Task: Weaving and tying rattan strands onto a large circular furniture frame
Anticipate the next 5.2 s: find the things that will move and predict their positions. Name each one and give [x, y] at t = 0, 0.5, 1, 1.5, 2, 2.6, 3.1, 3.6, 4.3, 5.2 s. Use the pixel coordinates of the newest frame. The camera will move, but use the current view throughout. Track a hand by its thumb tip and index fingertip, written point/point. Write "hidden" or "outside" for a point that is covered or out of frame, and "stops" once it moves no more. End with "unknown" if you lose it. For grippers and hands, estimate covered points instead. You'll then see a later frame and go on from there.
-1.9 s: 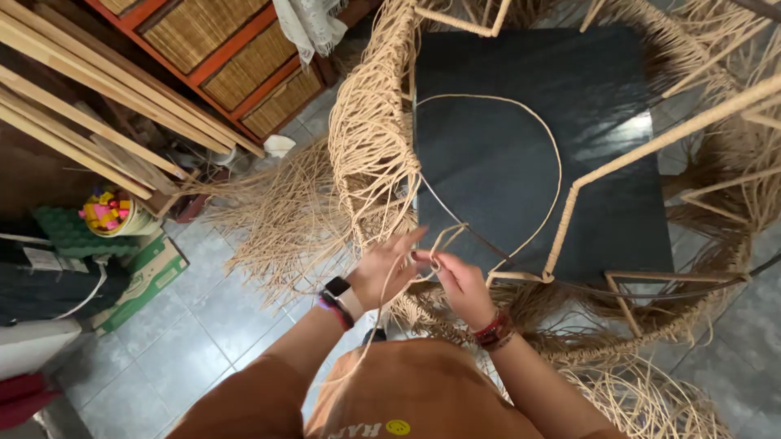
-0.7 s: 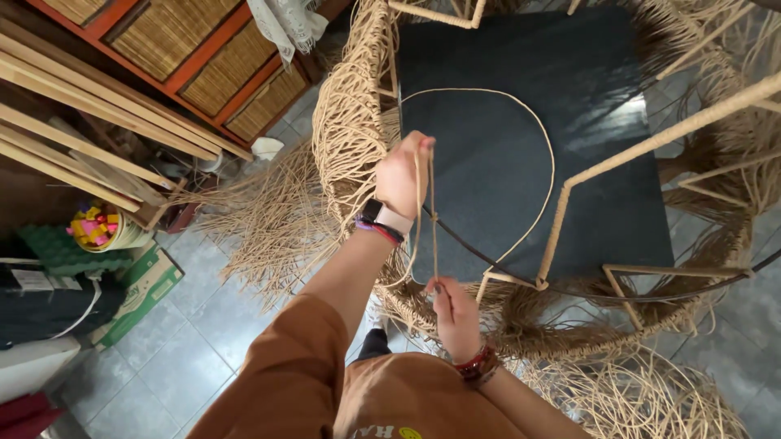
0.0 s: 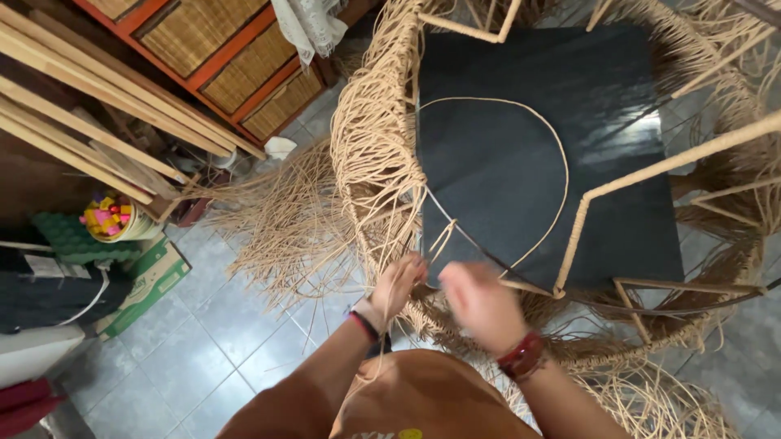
tan rattan strand: [439, 241] [404, 217] hidden hidden hidden hidden hidden hidden hidden hidden
left hand: [419, 260]/[424, 281] [375, 262]/[393, 240] [453, 306]/[455, 313] outside outside outside outside outside outside outside
right hand: [445, 290]/[445, 279] [424, 192]/[436, 195] [494, 328]/[519, 296] outside outside outside outside outside outside outside

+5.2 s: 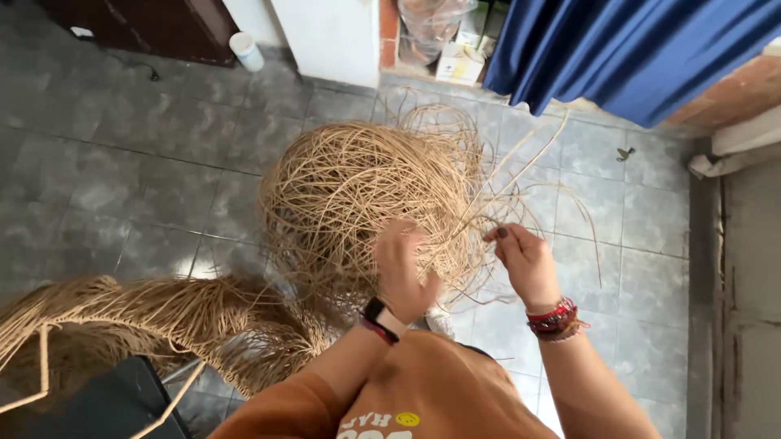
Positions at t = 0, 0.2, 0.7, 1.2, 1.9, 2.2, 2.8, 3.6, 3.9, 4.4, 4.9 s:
tan rattan strand: [478, 219] [476, 236] [495, 254] [471, 273] [419, 296] [429, 285] [461, 298] [464, 283] [433, 254] [483, 291] [582, 302]
left hand: [433, 267]/[426, 232] [480, 258]/[493, 254] [430, 187]/[438, 194] [473, 276]/[467, 279] [377, 169]/[390, 173] [442, 274]/[435, 295] [444, 317]/[439, 320] [431, 304]/[444, 299] [382, 165]/[400, 170] [485, 248]/[499, 233] [584, 293]/[595, 286]
right hand: [502, 233]/[487, 240] [492, 240]/[479, 243] [544, 289]/[546, 303] [462, 245]/[448, 265] [444, 326]/[455, 354] [422, 248]/[398, 241] [482, 238]/[440, 236] [476, 245]/[447, 245] [455, 290]/[442, 306] [473, 258]/[457, 278] [553, 297]/[559, 314]

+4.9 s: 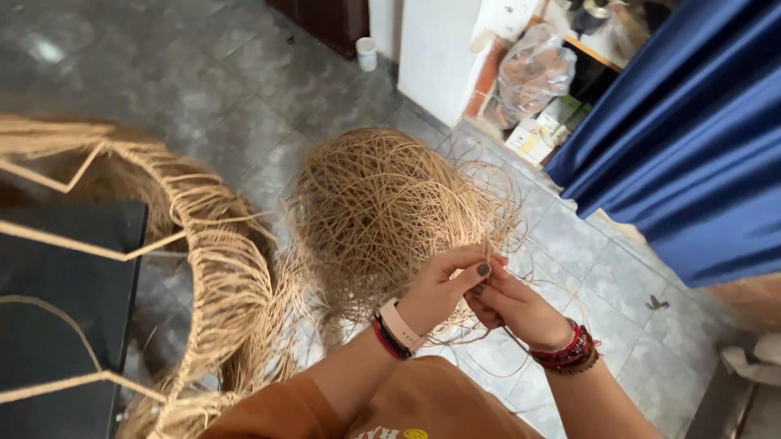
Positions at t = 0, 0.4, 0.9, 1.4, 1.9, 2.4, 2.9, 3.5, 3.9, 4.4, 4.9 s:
tan rattan strand: [491, 287] [358, 313] outside outside outside outside outside outside outside outside outside
left hand: [491, 267]/[503, 267] [232, 318]/[234, 307] outside outside outside outside outside outside outside outside outside
right hand: [473, 281]/[469, 298] [460, 315]/[467, 330] outside/[262, 438] outside outside outside outside outside outside outside outside

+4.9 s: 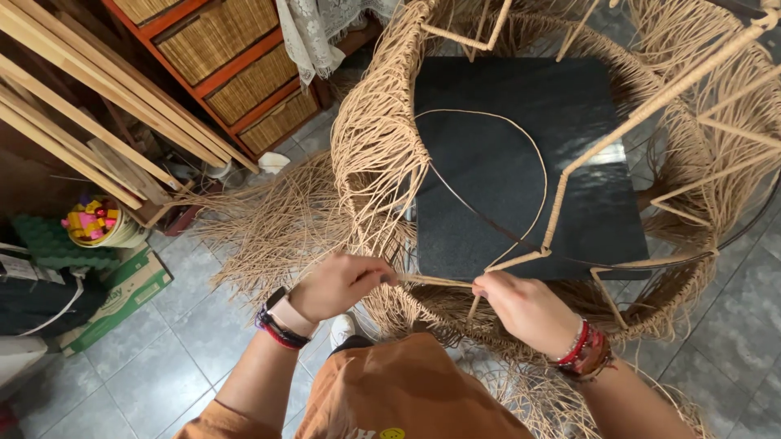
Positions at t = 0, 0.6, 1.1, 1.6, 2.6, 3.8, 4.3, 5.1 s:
tan rattan strand: [434, 280] [462, 190] [478, 232] [487, 234] [466, 236] [460, 231] stops
left hand: [383, 278]/[396, 282] [446, 248]/[467, 210] [458, 263]/[464, 263] [481, 233]/[477, 227] [453, 275]/[462, 261] [475, 285]/[474, 290] [454, 267]/[463, 259] [454, 298]/[464, 299]
right hand: [485, 289]/[479, 292] [498, 197]/[496, 196] [477, 258]/[498, 225] [487, 255]/[492, 247] [472, 246]/[467, 242] [456, 241]/[449, 238] [452, 236]/[443, 230] [456, 237]/[448, 230]

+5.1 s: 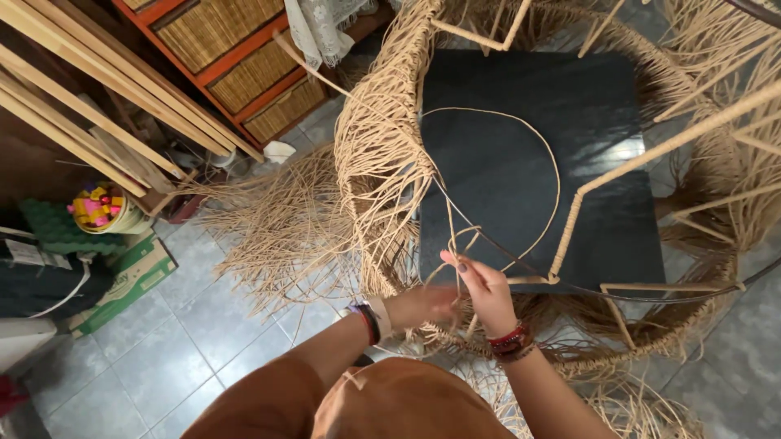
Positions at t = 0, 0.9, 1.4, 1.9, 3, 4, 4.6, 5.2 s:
tan rattan strand: [456, 250] [454, 250] [455, 258] [478, 222] [462, 244] hidden hidden hidden
left hand: [449, 322]/[460, 323] [432, 303]/[428, 309] [459, 265]/[461, 256] [485, 180]/[489, 182] [439, 274]/[440, 284] outside outside outside
right hand: [453, 262]/[445, 253] [452, 259]/[441, 251] [464, 263]/[452, 260] [476, 270]/[462, 273] [484, 241]/[489, 235] outside/[553, 435] outside outside

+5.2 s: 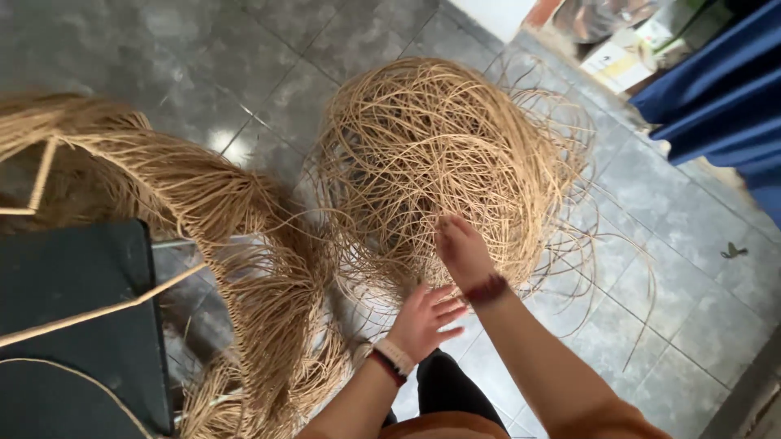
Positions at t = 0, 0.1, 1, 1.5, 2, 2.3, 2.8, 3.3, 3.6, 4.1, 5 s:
tan rattan strand: hidden [452, 286] outside outside outside outside outside outside outside outside outside
left hand: [423, 278]/[458, 287] [436, 273]/[471, 284] outside outside outside outside outside outside outside outside outside
right hand: [442, 228]/[435, 226] [458, 282]/[452, 279] outside outside outside outside outside outside outside outside outside

